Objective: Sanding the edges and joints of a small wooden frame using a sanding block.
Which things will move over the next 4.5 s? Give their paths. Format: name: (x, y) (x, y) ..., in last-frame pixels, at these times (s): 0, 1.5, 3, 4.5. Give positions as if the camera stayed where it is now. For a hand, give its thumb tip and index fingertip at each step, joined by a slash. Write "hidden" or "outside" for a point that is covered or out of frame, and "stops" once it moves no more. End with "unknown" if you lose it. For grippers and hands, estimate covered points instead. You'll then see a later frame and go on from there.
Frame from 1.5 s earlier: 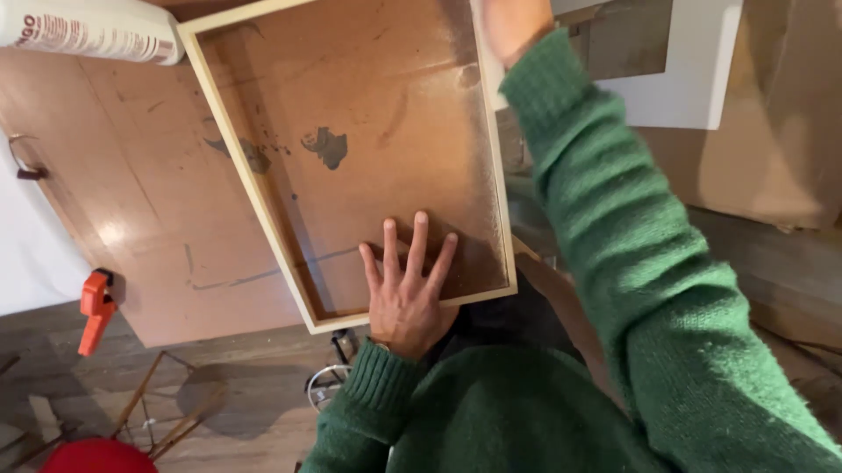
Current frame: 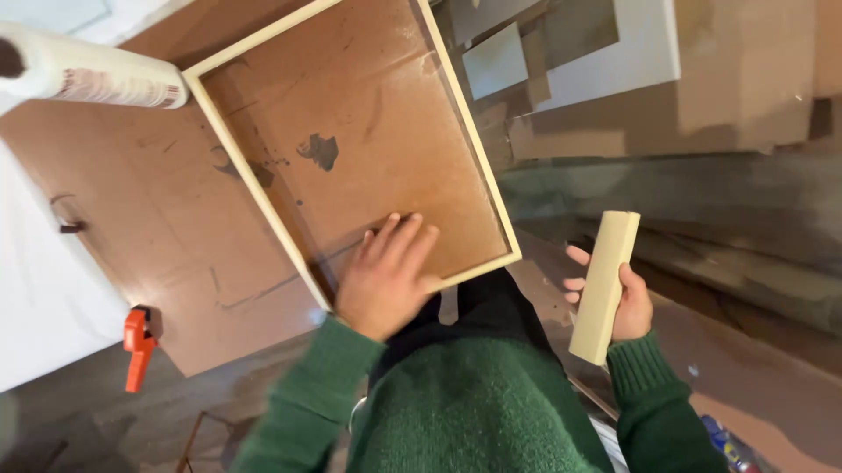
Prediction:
light wooden frame: (353, 147) (416, 135) (393, 140) (388, 151)
pale sanding block: (604, 286) (580, 129) (575, 198) (573, 198)
left hand: (434, 286)/(422, 225) (473, 259)/(483, 233) (513, 238)/(493, 152) (510, 234)/(491, 149)
right hand: (625, 263)/(591, 241) (580, 112)/(583, 75) (571, 186)/(564, 142) (567, 173)/(558, 132)

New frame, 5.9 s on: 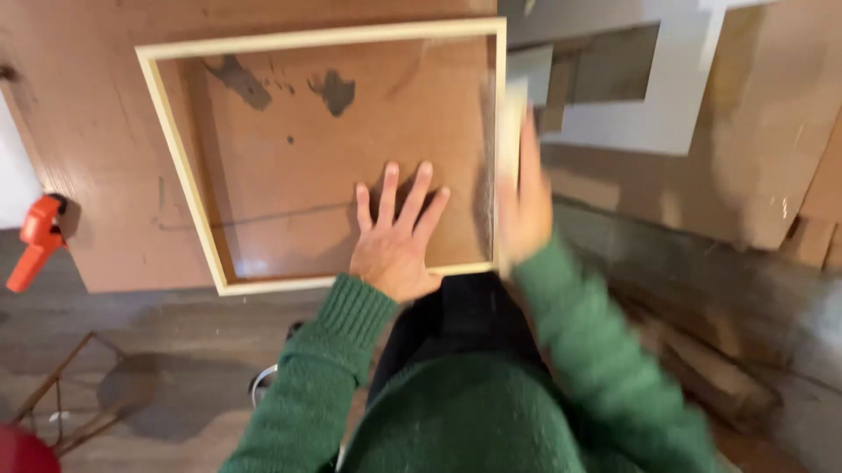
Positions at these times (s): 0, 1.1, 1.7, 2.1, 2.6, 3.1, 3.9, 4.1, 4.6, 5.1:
pale sanding block: (509, 164) (502, 252) (491, 206) (490, 259) (487, 263) (490, 243) (505, 207) (504, 230) (506, 201) (502, 253)
left hand: (439, 280)/(442, 194) (436, 285)/(426, 190) (430, 282)/(423, 187) (429, 282)/(421, 188) (430, 282)/(421, 188) (430, 281)/(421, 187) (437, 282)/(427, 189) stops
right hand: (505, 170)/(528, 112) (492, 263)/(500, 222) (485, 226)/(485, 189) (483, 266)/(485, 233) (481, 280)/(480, 251) (482, 259)/(484, 227) (496, 229)/(503, 192) (497, 244)/(500, 209) (517, 190)/(522, 151) (507, 245)/(514, 207)

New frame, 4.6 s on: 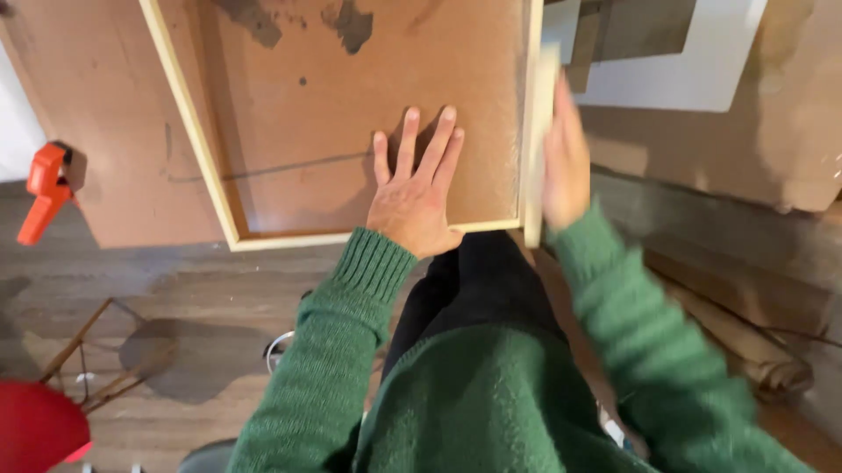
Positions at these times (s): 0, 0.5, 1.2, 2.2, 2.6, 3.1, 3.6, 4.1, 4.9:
pale sanding block: (539, 145) (533, 203) (524, 24) (549, 62) (532, 225) (540, 208) (536, 232) (541, 218) (550, 37)
right hand: (554, 130)/(561, 86) (539, 194)/(547, 152) outside (531, 85)/(545, 38) (543, 203)/(550, 163) (558, 171)/(536, 129) (559, 207)/(532, 170) (558, 174)/(539, 123) outside

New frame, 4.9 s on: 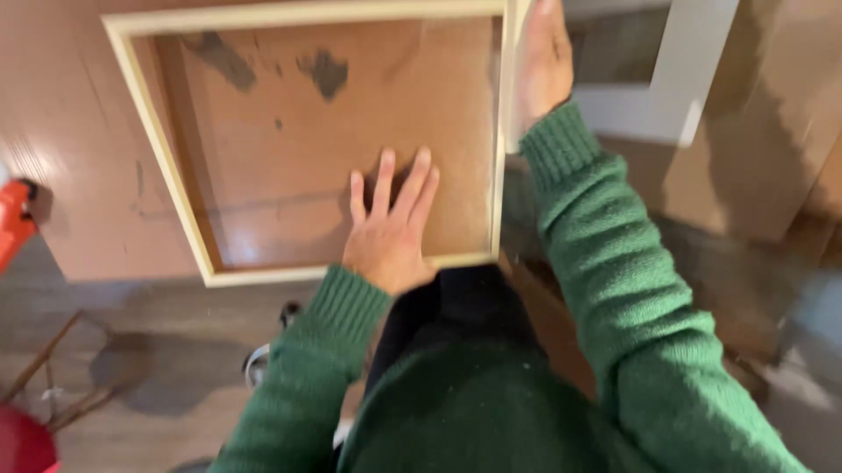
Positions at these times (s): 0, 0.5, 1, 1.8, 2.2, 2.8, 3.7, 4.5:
light wooden frame: (326, 145) (324, 143) (325, 143) (324, 138) (325, 143) (323, 143) (321, 133) (326, 112)
pale sanding block: (516, 68) (512, 62) (519, 69) (511, 146) (507, 229) (508, 199) outside outside
left hand: (433, 262)/(428, 168) (434, 267)/(427, 170) (432, 270)/(426, 176) (434, 266)/(425, 167) (434, 266)/(426, 170) (435, 269)/(428, 169) (374, 82)/(360, 33) outside
right hand: (544, 21)/outside (541, 22)/outside (488, 56)/(511, 7) (478, 152)/(496, 98) (520, 216)/(515, 169) (513, 188)/(523, 144) outside outside

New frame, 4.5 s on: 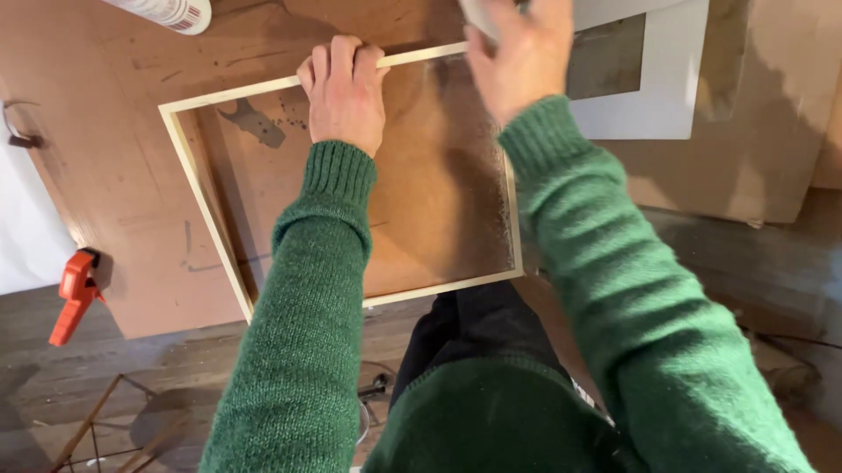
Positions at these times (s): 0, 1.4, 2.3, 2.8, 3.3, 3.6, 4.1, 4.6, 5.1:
pale sanding block: (482, 18) (479, 14) (478, 35) (462, 0) (458, 40) (444, 37) (487, 13) (447, 17) (477, 32)
right hand: (485, 43)/outside (490, 55)/(486, 2) (480, 91)/(473, 39) (483, 49)/outside (472, 89)/(454, 37) (458, 78)/(445, 26) (484, 68)/(482, 13) (461, 60)/(459, 4) (474, 87)/(463, 35)

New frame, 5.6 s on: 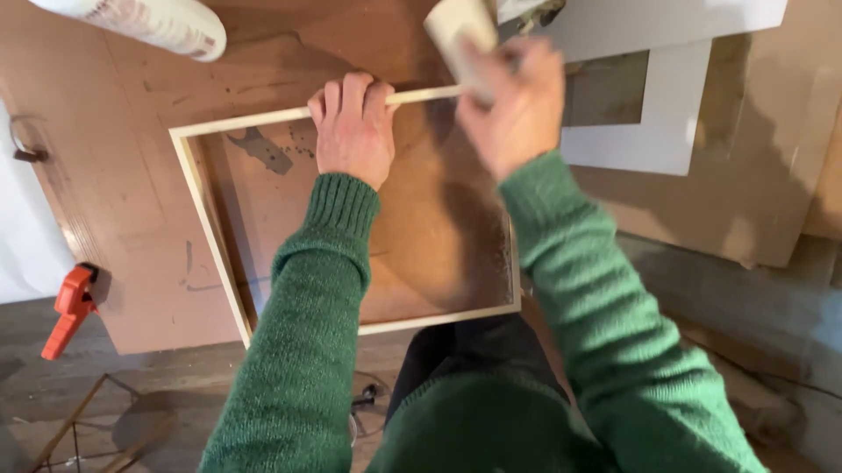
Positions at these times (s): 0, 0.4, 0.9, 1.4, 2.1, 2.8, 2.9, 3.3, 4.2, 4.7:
light wooden frame: (355, 214) (356, 214) (360, 209) (360, 212) (356, 213) (355, 216) (352, 215) (359, 214) (353, 195) (359, 217)
pale sanding block: (467, 42) (504, 89) (517, 71) (499, 86) (508, 114) (523, 262) (524, 302) (522, 246) (507, 132) outside
left hand: (393, 106)/(387, 88) (390, 109)/(387, 91) (392, 103)/(386, 89) (484, 321)/(479, 231) (471, 315)/(462, 232) (467, 313)/(463, 235) (466, 309)/(462, 235) (468, 302)/(465, 233) (448, 278)/(464, 238) (344, 291)/(344, 271)
right hand: (479, 90)/(483, 40) (503, 136)/(508, 89) (510, 102)/(530, 60) (494, 59)/(512, 32) (518, 93)/(522, 56) (529, 252)/(528, 212) (527, 270)/(524, 237) (531, 227)/(521, 194) (519, 129)/(525, 105) outside

